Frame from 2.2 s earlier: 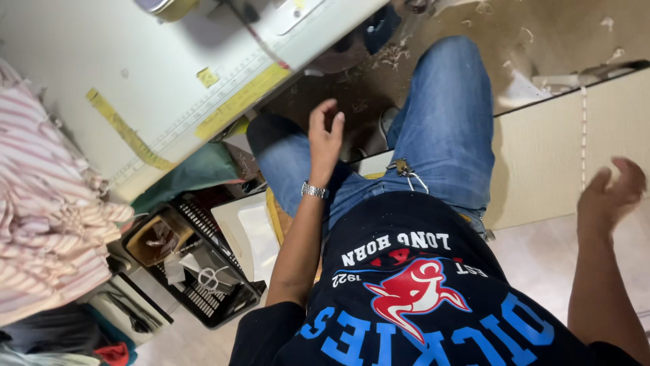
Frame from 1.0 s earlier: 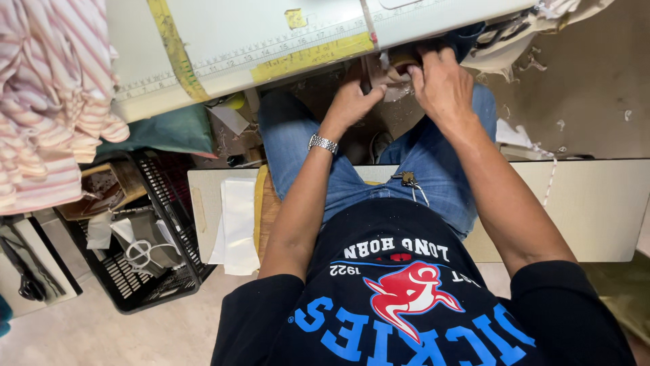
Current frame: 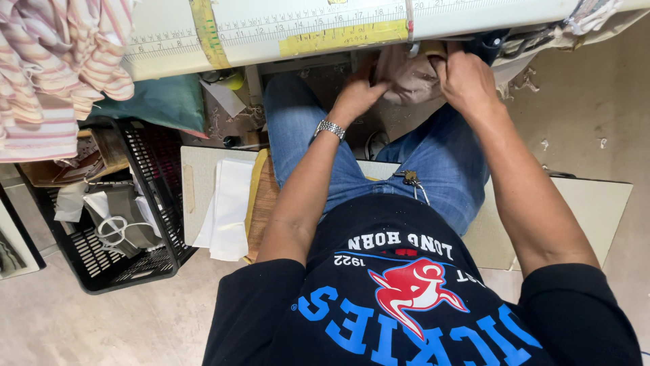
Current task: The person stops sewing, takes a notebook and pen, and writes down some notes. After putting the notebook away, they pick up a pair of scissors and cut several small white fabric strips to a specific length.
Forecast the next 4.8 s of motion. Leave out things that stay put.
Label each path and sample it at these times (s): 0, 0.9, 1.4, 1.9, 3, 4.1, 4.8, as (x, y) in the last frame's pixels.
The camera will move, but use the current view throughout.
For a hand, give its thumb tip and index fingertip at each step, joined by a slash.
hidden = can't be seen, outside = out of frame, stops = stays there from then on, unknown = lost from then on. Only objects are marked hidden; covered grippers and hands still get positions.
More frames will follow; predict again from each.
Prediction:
brownish cloth pouch: (409, 76) (417, 63) (418, 62) (417, 65) (415, 69) (416, 54) (394, 62)
left hand: (395, 87)/(381, 57) (399, 71)/(397, 78) (414, 63)/(403, 70) (414, 56)/(396, 65) (429, 84)/(423, 90) (404, 61)/(404, 64) (395, 65)/(401, 56)
right hand: (437, 64)/(452, 84) (439, 80)/(455, 83) (440, 64)/(448, 75) (440, 82)/(440, 64) (427, 85)/(469, 90) (450, 56)/(448, 71) (420, 55)/(427, 51)

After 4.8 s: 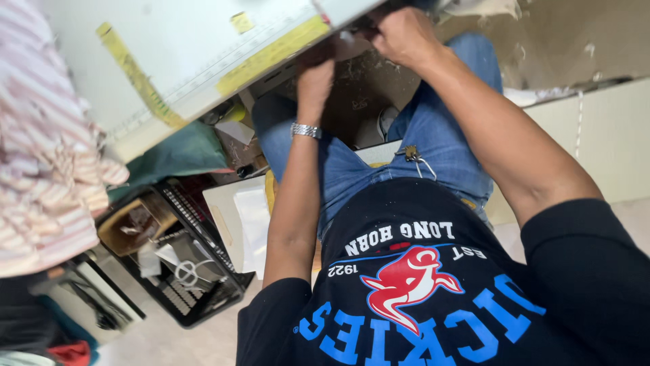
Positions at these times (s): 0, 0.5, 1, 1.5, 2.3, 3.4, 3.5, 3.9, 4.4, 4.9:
stack of white fabric strips: (254, 224) (254, 224) (254, 224) (254, 224) (254, 224) (254, 224) (247, 219) (248, 216) (243, 220) (230, 245)
brownish cloth pouch: (347, 46) (342, 55) (337, 58) (344, 51) hidden (347, 33) stops
left hand: (340, 54)/(343, 41) (325, 41)/(314, 27) (328, 44)/(318, 27) (328, 49)/(325, 40) (301, 117)/(278, 101) (244, 211)/(234, 214) (244, 212)/(235, 216) (245, 211)/(236, 213) (242, 217)/(233, 214) (223, 265)/(210, 261)
right hand: (358, 34)/(365, 26) (360, 39)/(368, 45) (341, 40)/(330, 44) (354, 35)/(344, 41) (397, 86)/(405, 59) (443, 76)/(466, 49) (445, 76)/(468, 49) (443, 75)/(464, 47) (441, 76)/(457, 49) (371, 120)/(358, 97)

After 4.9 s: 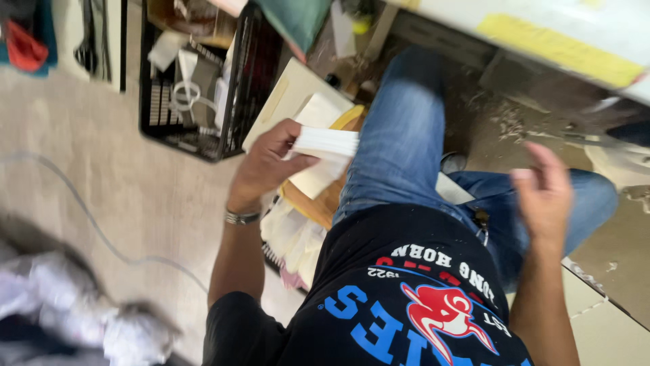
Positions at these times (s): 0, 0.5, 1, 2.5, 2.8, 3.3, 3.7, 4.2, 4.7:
stack of white fabric strips: (323, 147) (558, 115) (580, 142) outside outside outside outside outside outside
left hand: (319, 163)/(311, 149) (530, 143)/(555, 98) (581, 146)/outside outside outside outside outside outside outside
right hand: (521, 180)/(533, 154) (540, 139)/(551, 120) (494, 153)/(502, 139) outside outside outside outside outside outside

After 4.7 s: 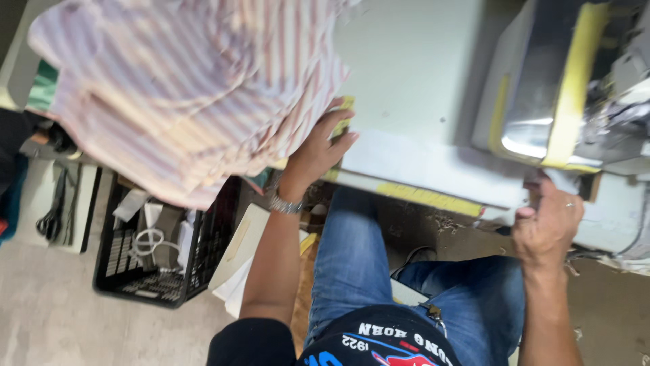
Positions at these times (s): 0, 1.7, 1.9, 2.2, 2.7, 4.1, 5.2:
black-handled scissors: hidden hidden (638, 302) (485, 272) (465, 276) (434, 252) (467, 254)
left hand: (356, 139)/(354, 120) (330, 185)/(332, 170) (358, 254)/(361, 243) (474, 303)/outside (384, 362)/(414, 355) (426, 200)/(426, 190) (425, 198)/(429, 188)

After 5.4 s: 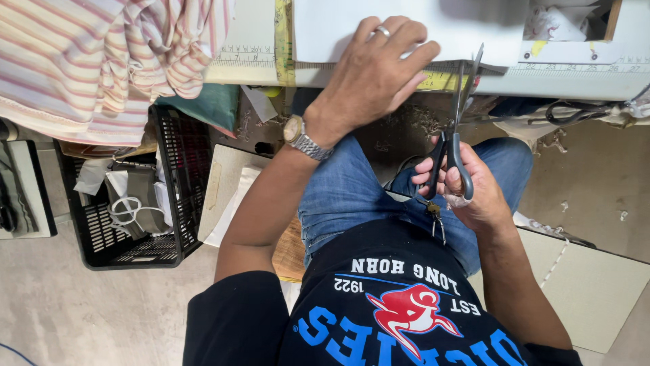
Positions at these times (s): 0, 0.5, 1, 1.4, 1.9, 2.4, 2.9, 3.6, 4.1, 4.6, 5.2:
black-handled scissors: (453, 132) (451, 131) (442, 138) (446, 134) (451, 138) (447, 141) (450, 137) (447, 134) (448, 131) (446, 114) (450, 121)
left hand: (422, 79)/(431, 54) (434, 63)/(433, 48) (435, 58)/(431, 49) (442, 64)/(450, 52) (439, 50)/(443, 53) (441, 50)/(446, 51) (441, 55)/(445, 52) (443, 56)/(448, 51) (441, 54)/(447, 50) (439, 47)/(442, 56) (448, 40)/(444, 49)
right hand: (451, 179)/(436, 148) (447, 179)/(434, 149) (437, 183)/(429, 153) (442, 180)/(433, 151) (446, 185)/(439, 155) (441, 186)/(434, 158) (445, 182)/(438, 155) (443, 180)/(435, 153) (442, 177)/(435, 151) (438, 164)/(433, 135) (442, 170)/(439, 141)

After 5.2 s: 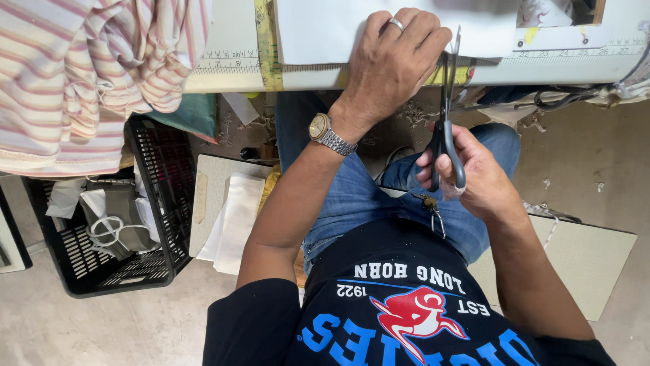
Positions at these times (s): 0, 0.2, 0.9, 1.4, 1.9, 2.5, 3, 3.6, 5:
stack of white fabric strips: (397, 28) (396, 29) (396, 29) (395, 29) (396, 29) (397, 28) (373, 24) (412, 16) (408, 14)
black-handled scissors: (445, 116) (447, 128) (448, 117) (451, 119) (446, 105) (441, 89) (445, 147) (494, 248) outside
left hand: (443, 34)/(438, 44) (434, 49)/(441, 41) (435, 47)/(441, 41) (434, 37)/(442, 42) (437, 40)/(441, 44) (432, 42)/(438, 50) (438, 54)/(440, 45) (349, 28)/(329, 6) (355, 33)/(354, 37)
right hand: (441, 168)/(433, 136) (446, 178)/(435, 143) (448, 167)/(434, 132) (451, 168)/(436, 134) (443, 159)/(431, 122) (431, 134)/(422, 105) (418, 165)/(422, 127) (486, 270)/(502, 261) (453, 43)/outside

